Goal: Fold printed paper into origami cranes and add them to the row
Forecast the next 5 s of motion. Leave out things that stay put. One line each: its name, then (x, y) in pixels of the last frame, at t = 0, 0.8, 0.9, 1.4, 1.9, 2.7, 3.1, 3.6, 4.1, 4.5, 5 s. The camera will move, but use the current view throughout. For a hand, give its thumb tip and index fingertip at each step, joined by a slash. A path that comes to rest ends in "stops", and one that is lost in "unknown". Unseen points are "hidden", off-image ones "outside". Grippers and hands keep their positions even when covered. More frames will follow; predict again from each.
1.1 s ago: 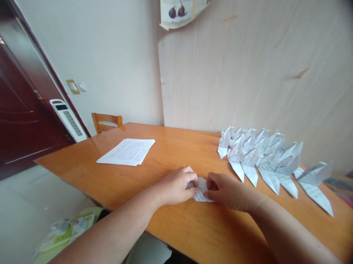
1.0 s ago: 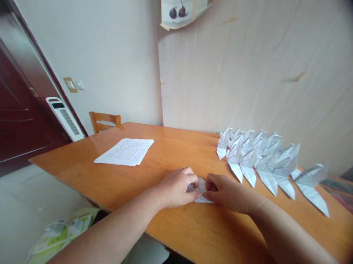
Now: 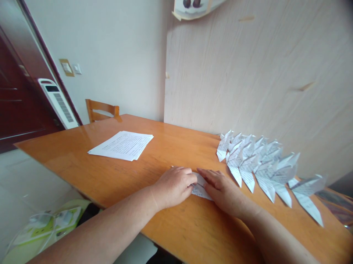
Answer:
partly folded printed paper: (199, 187) (197, 187) (196, 184) (193, 186) stops
left hand: (192, 186)/(193, 189) (195, 189)/(193, 187) (197, 199)/(192, 188) (180, 193)/(193, 188) (182, 196)/(189, 188) (184, 192)/(185, 191) (186, 188)/(185, 190) (186, 190)/(184, 190) (185, 194)/(184, 191) (185, 187)/(183, 192) (184, 188)/(181, 192)
right hand: (207, 185)/(196, 171) (210, 184)/(204, 181) (209, 185)/(202, 182) (207, 189)/(195, 185) (201, 197)/(193, 193) (200, 196)/(194, 197) (200, 194)/(194, 198) (199, 192)/(196, 195) (198, 190)/(198, 195) (197, 185)/(199, 194) (195, 184)/(200, 191)

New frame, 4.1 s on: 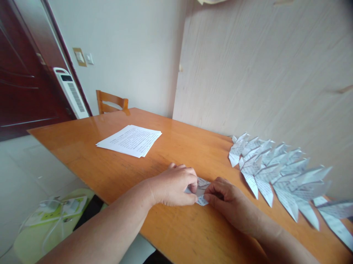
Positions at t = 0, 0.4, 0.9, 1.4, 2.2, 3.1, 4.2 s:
left hand: (195, 200)/(194, 196) (195, 192)/(193, 197) (194, 193)/(190, 196) (194, 193)/(191, 196) (189, 196)/(190, 197) (187, 193)/(186, 193) (197, 193)/(200, 192)
right hand: (209, 196)/(208, 202) (208, 191)/(210, 201) (205, 189)/(210, 197) (205, 190)/(210, 197) (205, 190)/(211, 196) stops

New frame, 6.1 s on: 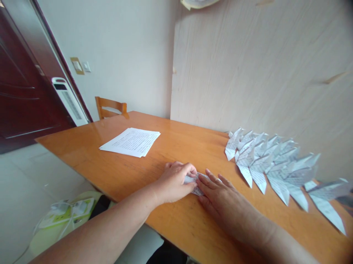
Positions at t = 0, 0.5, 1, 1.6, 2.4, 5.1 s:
left hand: (194, 183)/(196, 177) (197, 184)/(197, 177) (190, 185)/(196, 174) (183, 183)/(182, 187) (188, 185)/(181, 188) unknown

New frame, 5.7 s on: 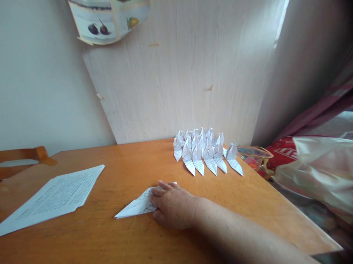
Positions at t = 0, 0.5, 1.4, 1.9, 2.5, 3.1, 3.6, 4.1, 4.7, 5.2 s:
partly folded printed paper: (147, 202) (148, 203) (153, 207) (150, 209) (149, 205) (152, 205) (159, 199) stops
right hand: (155, 216)/(151, 202) (157, 216)/(149, 202) (159, 216)/(146, 202) (157, 216)/(147, 202) (157, 216)/(149, 201) (157, 214)/(146, 203) (168, 181)/(165, 178) (159, 199)/(166, 177) (168, 192)/(163, 180) (164, 197)/(161, 188)

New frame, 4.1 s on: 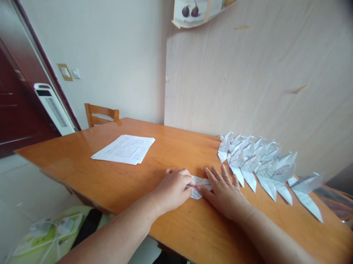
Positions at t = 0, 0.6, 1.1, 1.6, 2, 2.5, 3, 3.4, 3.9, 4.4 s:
left hand: (192, 188)/(196, 190) (192, 189)/(196, 189) (191, 189)/(196, 188) (192, 191)/(186, 184) (187, 183)/(185, 181) (184, 188)/(183, 182) (185, 186)/(187, 180) (189, 181)/(190, 180) (185, 191)/(190, 187) (186, 194)/(189, 193)
right hand: (199, 187)/(207, 170) (210, 186)/(205, 172) (206, 188)/(201, 178) (204, 192)/(195, 182) (203, 192)/(195, 181) (204, 189)/(196, 179) (205, 179)/(201, 174) (205, 180)/(202, 182) (207, 195)/(205, 198) (201, 197)/(200, 199)

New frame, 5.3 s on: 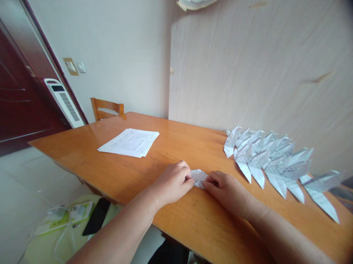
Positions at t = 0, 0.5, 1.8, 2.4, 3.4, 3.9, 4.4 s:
partly folded printed paper: (199, 179) (199, 179) (199, 179) (202, 179) (206, 181) (204, 179) (202, 179)
left hand: (193, 180)/(190, 184) (192, 180)/(189, 183) (190, 180)/(191, 181) (192, 180)/(201, 183) (201, 185)/(199, 182) (201, 183)/(199, 183) (192, 181)/(198, 181)
right hand: (206, 183)/(209, 189) (206, 183)/(211, 190) (206, 184)/(211, 189) (208, 186)/(215, 188) (217, 189)/(218, 189) (204, 186)/(214, 187) (205, 187)/(215, 188)

